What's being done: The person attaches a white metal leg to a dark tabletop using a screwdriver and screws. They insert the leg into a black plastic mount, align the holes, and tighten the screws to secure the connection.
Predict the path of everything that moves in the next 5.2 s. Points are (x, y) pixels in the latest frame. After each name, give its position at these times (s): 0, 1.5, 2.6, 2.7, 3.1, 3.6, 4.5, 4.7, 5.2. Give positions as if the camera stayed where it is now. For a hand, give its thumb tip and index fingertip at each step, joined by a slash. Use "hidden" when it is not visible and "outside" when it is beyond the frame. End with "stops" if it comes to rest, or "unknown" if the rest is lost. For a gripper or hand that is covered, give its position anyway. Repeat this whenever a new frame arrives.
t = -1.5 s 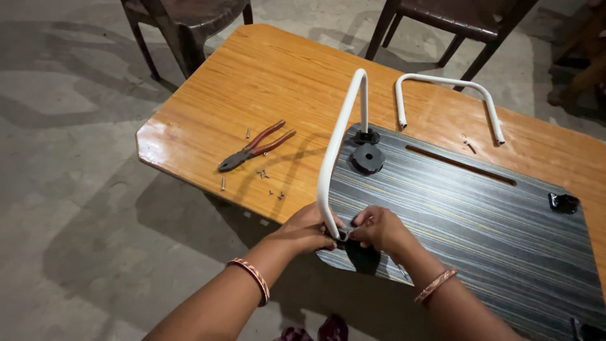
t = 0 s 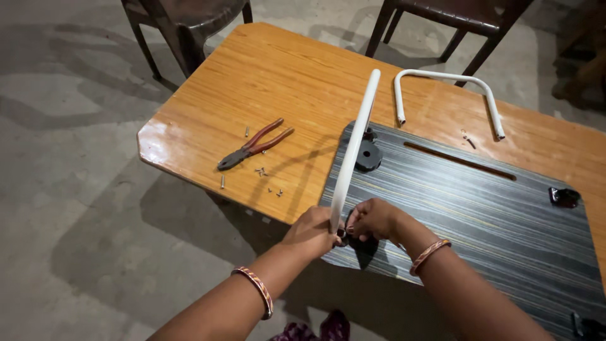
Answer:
white U-shaped metal leg: (357, 135) (357, 134) (341, 115) (342, 116) (344, 118) (357, 133) (357, 137) stops
small yellow-handled screwdriver: hidden hidden hidden hidden hidden hidden hidden (380, 234) (361, 217)
left hand: (339, 240)/(340, 231) (339, 238)/(342, 227) (347, 222)/(346, 210) (345, 225)/(345, 212) (344, 224)/(343, 213) (341, 232)/(344, 224) (332, 241)/(339, 228) (332, 241)/(338, 228) (335, 245)/(338, 229)
right hand: (351, 232)/(350, 228) (349, 225)/(345, 222) (358, 235)/(354, 216) (357, 235)/(354, 218) (356, 233)/(354, 220) (356, 241)/(350, 227) (371, 224)/(363, 221) (375, 211)/(363, 204) (368, 205)/(365, 197)

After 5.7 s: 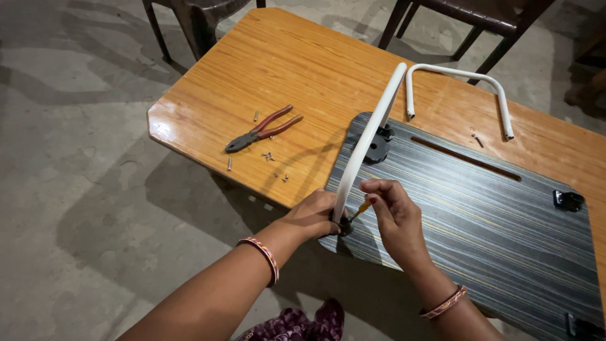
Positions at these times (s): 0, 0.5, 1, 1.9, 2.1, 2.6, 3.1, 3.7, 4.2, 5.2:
small yellow-handled screwdriver: (364, 207) (359, 208) (356, 210) (351, 211) (350, 213) (357, 216) (359, 217) (361, 219) (362, 220) (357, 219)
left hand: (337, 231)/(342, 216) (336, 221)/(344, 216) (338, 227)/(345, 216) (338, 218)/(342, 210) (337, 220)/(343, 212) (339, 219)/(342, 212) (338, 219)/(340, 214) (338, 223)/(338, 217) stops
right hand: (371, 195)/(368, 189) (365, 200)/(364, 192) (364, 204)/(360, 189) (356, 203)/(358, 193) (355, 206)/(350, 196) (361, 215)/(360, 203) (379, 223)/(357, 206) (359, 216)/(367, 217) (367, 216)/(370, 219) (362, 218)/(361, 213)

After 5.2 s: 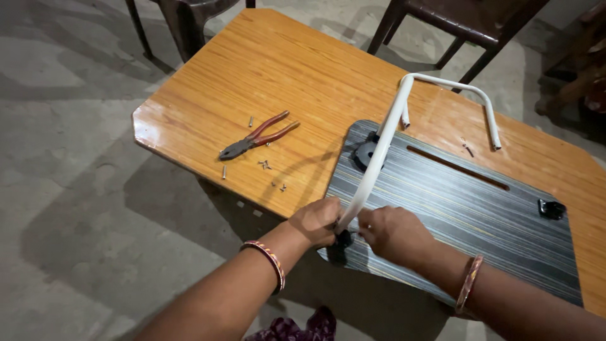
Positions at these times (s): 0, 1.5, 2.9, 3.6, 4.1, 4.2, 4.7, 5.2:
white U-shaped metal leg: (384, 142) (380, 137) (386, 133) (385, 131) (386, 135) (388, 135) (388, 126) (390, 126)
small yellow-handled screwdriver: (361, 231) hidden (361, 153) (362, 152) (362, 155) (363, 155) (375, 153) (378, 152)
small metal screw: (282, 188) (282, 188) hidden hidden hidden hidden (355, 146) (354, 151)
left hand: (337, 237)/(344, 227) (336, 237)/(347, 223) (282, 185)/(291, 179) (282, 180)/(279, 183) (281, 181)/(281, 186) (292, 172)/(291, 176) (353, 142)/(357, 140) (353, 142)/(355, 141)
right hand: (366, 230)/(364, 224) (386, 231)/(384, 225) (357, 162)/(367, 169) (356, 161)/(362, 167) (355, 163)/(363, 172) (356, 163)/(362, 170) (358, 159)/(362, 149) (358, 160)/(364, 146)

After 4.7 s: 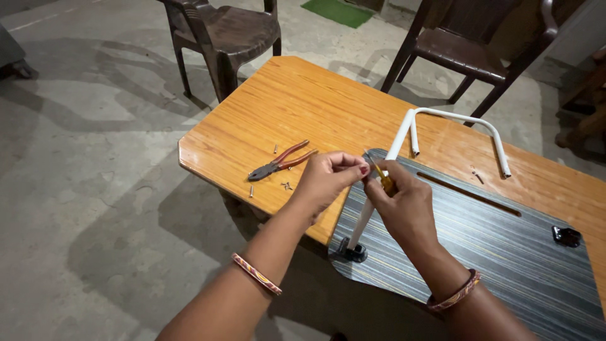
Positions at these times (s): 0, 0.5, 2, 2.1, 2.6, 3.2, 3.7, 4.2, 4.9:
white U-shaped metal leg: (393, 153) (394, 153) (392, 161) (392, 161) (385, 169) (383, 170) (386, 169) (387, 171) (389, 173)
small yellow-handled screwdriver: (383, 176) (385, 175) (387, 178) (387, 178) (438, 194) (386, 250) (377, 259) (379, 257) (374, 252)
small metal screw: (365, 170) (364, 175) (363, 180) (363, 180) (409, 187) (378, 238) (359, 268) stops
left hand: (363, 166)/(367, 166) (364, 168)/(366, 167) (349, 264)/(353, 248) (350, 262)/(352, 246) (350, 262)/(352, 251) (351, 257)/(355, 240) (348, 255)/(353, 243) (350, 256)/(353, 244) (355, 267)/(357, 250)
right hand: (367, 181)/(371, 173) (367, 181)/(373, 170) (367, 182)/(368, 183) (366, 181)/(368, 182) (413, 191)/(413, 190) (375, 256)/(374, 251) (368, 267)/(368, 266) (362, 265)/(367, 270) (363, 269)/(371, 268)

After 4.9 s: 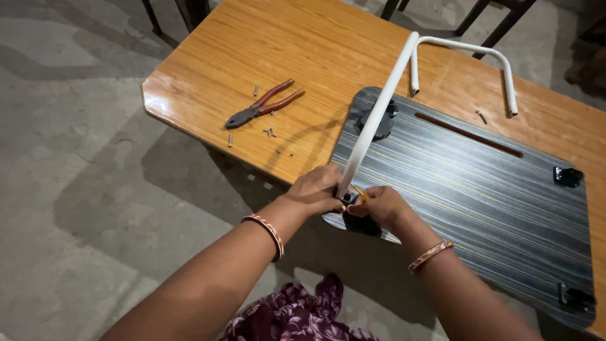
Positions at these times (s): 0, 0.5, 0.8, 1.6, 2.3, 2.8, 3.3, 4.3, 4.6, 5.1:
small yellow-handled screwdriver: (362, 193) (363, 196) (368, 194) (361, 196) (364, 193) (366, 194) (366, 195) (381, 212) (374, 213) (368, 210)
right hand: (350, 209)/(358, 209) (349, 211)/(356, 210) (355, 208)/(359, 209) (347, 208)/(356, 213) (350, 206)/(359, 210) (353, 208)/(361, 210) (350, 207)/(359, 210) (382, 222)/(373, 204) (378, 221)/(374, 208) (372, 214)/(369, 208)

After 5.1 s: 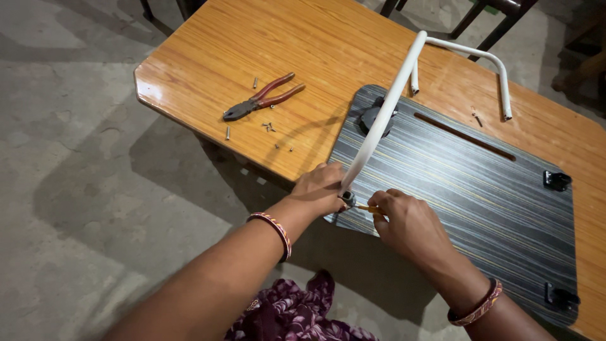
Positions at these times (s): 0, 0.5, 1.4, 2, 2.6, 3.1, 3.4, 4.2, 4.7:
small yellow-handled screwdriver: (373, 209) (373, 209) (362, 207) (361, 204) stops
right hand: (377, 214)/(374, 208) (381, 213)/(373, 208) (371, 207)/(367, 206) (372, 206)/(369, 205) (369, 200)/(361, 197) (367, 203)/(369, 204) (367, 196)/(363, 195) (373, 206)/(363, 191) (360, 203)/(370, 204)

